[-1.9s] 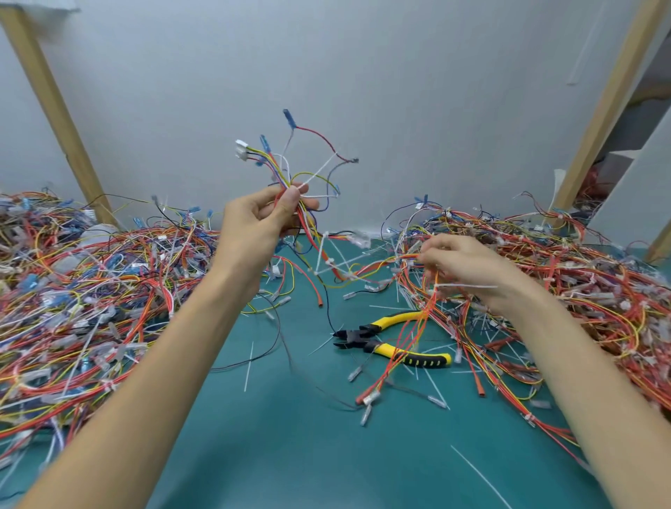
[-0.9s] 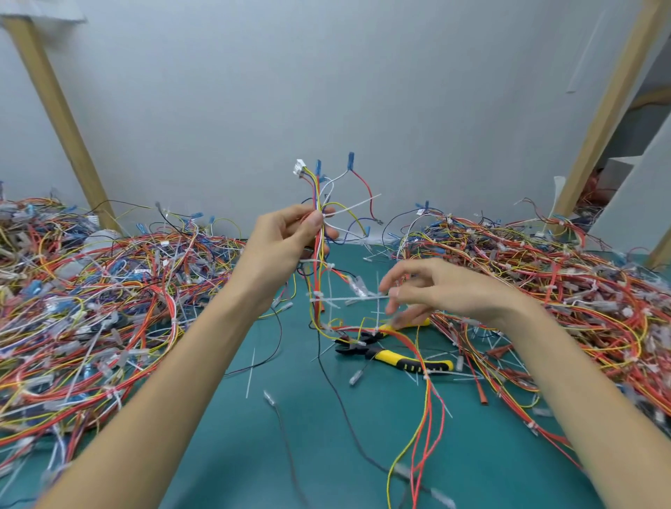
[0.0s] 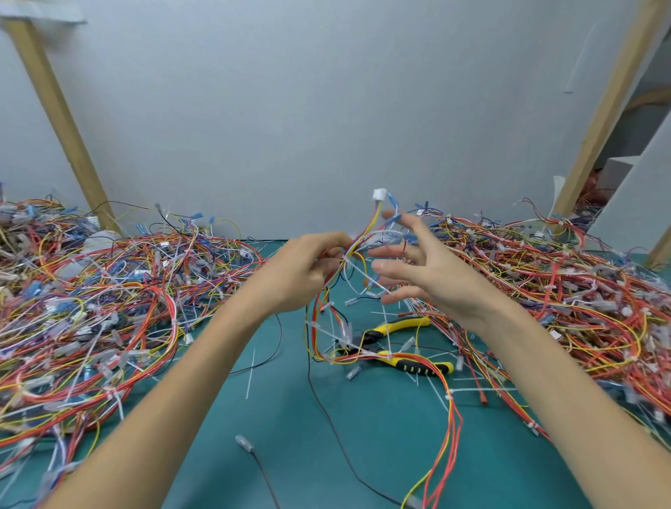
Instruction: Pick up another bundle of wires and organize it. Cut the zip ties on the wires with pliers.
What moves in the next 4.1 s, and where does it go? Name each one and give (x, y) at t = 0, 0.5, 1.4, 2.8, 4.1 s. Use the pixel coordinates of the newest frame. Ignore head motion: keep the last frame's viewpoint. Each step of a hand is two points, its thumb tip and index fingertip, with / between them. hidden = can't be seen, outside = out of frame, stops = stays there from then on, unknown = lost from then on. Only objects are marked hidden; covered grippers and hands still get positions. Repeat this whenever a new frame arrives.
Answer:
red and yellow wire bundle with zip ties: (318, 352) (318, 349) (294, 351) (334, 372) (330, 374)
yellow and black cutting pliers: (388, 347) (388, 347) (388, 347) (432, 215) (404, 281)
left hand: (338, 258)/(359, 255) (352, 256)/(351, 228) (299, 253)/(317, 254) (340, 294)/(345, 292) (345, 299)/(335, 317)
right hand: (372, 264)/(379, 219) (383, 239)/(365, 245) (384, 280)/(394, 287) (438, 212)/(404, 219) (390, 308)/(388, 296)

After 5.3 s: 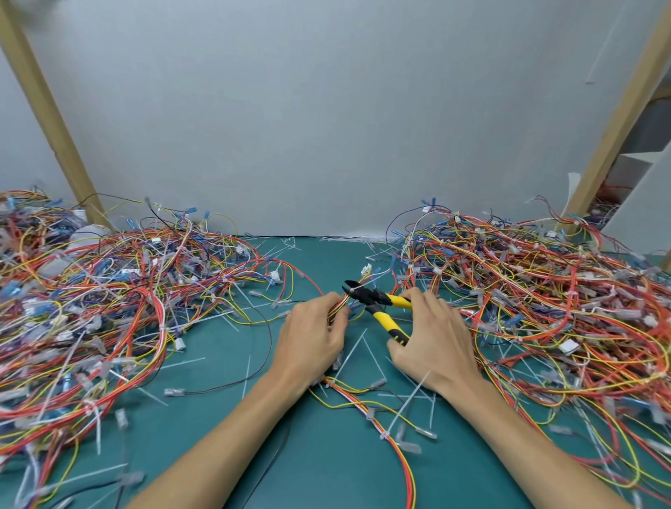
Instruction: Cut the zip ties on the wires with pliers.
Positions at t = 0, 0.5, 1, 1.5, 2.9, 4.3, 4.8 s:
right hand: (390, 340)/(402, 305) (390, 338)/(401, 309) (394, 340)/(410, 325) stops

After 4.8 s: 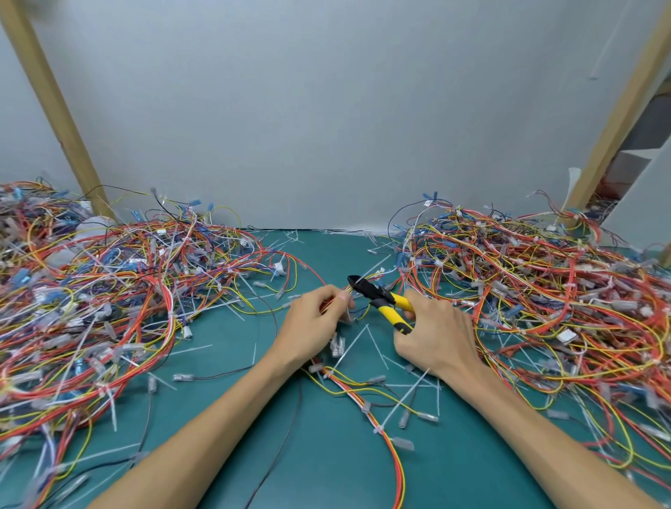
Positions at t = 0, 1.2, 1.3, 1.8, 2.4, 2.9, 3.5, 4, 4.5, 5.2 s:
right hand: (401, 330)/(412, 319) (396, 328)/(400, 304) (398, 330)/(405, 313) (400, 330)/(411, 318) (397, 331)/(406, 314) (396, 331)/(407, 314) (400, 333)/(410, 319) (404, 336)/(411, 319) (406, 337)/(413, 321) (408, 339)/(413, 324)

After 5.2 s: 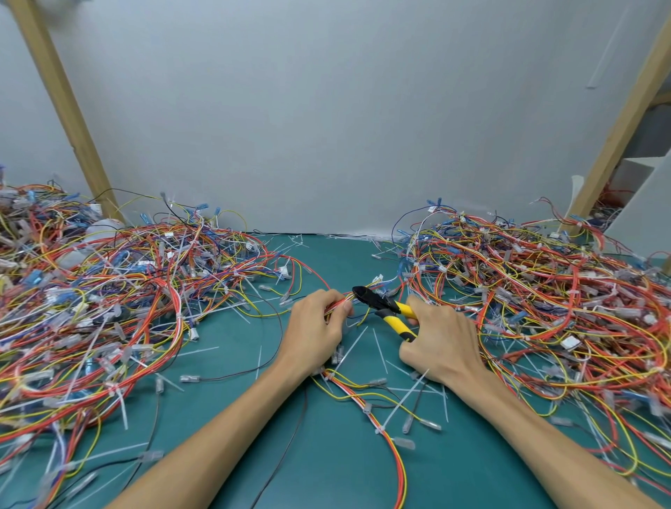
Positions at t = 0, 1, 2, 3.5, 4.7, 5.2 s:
red and yellow wire bundle with zip ties: (331, 377) (335, 364) (343, 369) (339, 348) (330, 348) (331, 351)
yellow and black cutting pliers: (393, 313) (434, 283) (428, 290) (433, 288) (404, 298) (388, 310)
left hand: (346, 299)/(350, 311) (342, 298)/(353, 286) (342, 315)/(356, 298) (334, 298)/(341, 304) (328, 298)/(326, 307) (332, 301)/(326, 310)
right hand: (412, 344)/(417, 330) (421, 307)/(426, 305) (418, 313)/(414, 310) (424, 312)/(416, 306) (401, 325)/(407, 289) (395, 339)/(394, 290)

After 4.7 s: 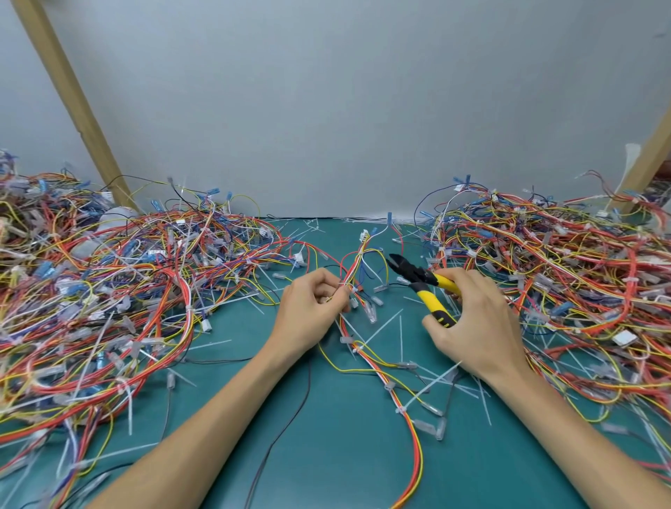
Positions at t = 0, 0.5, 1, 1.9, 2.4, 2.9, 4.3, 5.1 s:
yellow and black cutting pliers: (430, 288) (412, 300) (407, 307) (413, 309) (409, 308) (409, 311) (413, 303) (416, 310)
left hand: (346, 287)/(344, 298) (350, 290)/(344, 301) (354, 292)/(346, 304) (359, 291)/(360, 304) (360, 296)/(357, 310) (358, 302)/(360, 313) (372, 299)/(369, 305) (375, 304)/(370, 306)
right hand: (426, 317)/(433, 278) (419, 332)/(418, 279) (414, 335)/(411, 289) (416, 328)/(420, 310) (415, 336)/(414, 304) (414, 336)/(411, 306) (418, 331)/(415, 291) (424, 328)/(426, 316)

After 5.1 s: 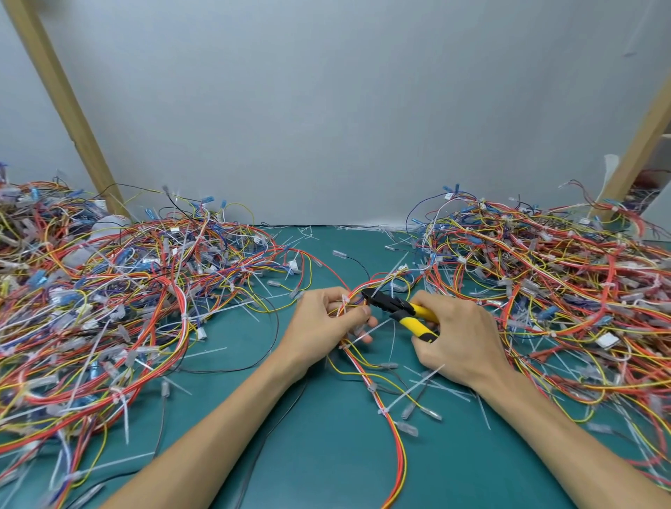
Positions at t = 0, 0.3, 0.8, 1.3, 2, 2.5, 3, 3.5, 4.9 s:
right hand: (417, 333)/(418, 322) (413, 339)/(409, 305) (415, 334)/(416, 322) (412, 337)/(409, 303) (416, 334)/(417, 323) (416, 335)/(416, 323) (414, 337)/(408, 306) (413, 340)/(409, 307) (417, 336)/(424, 325)

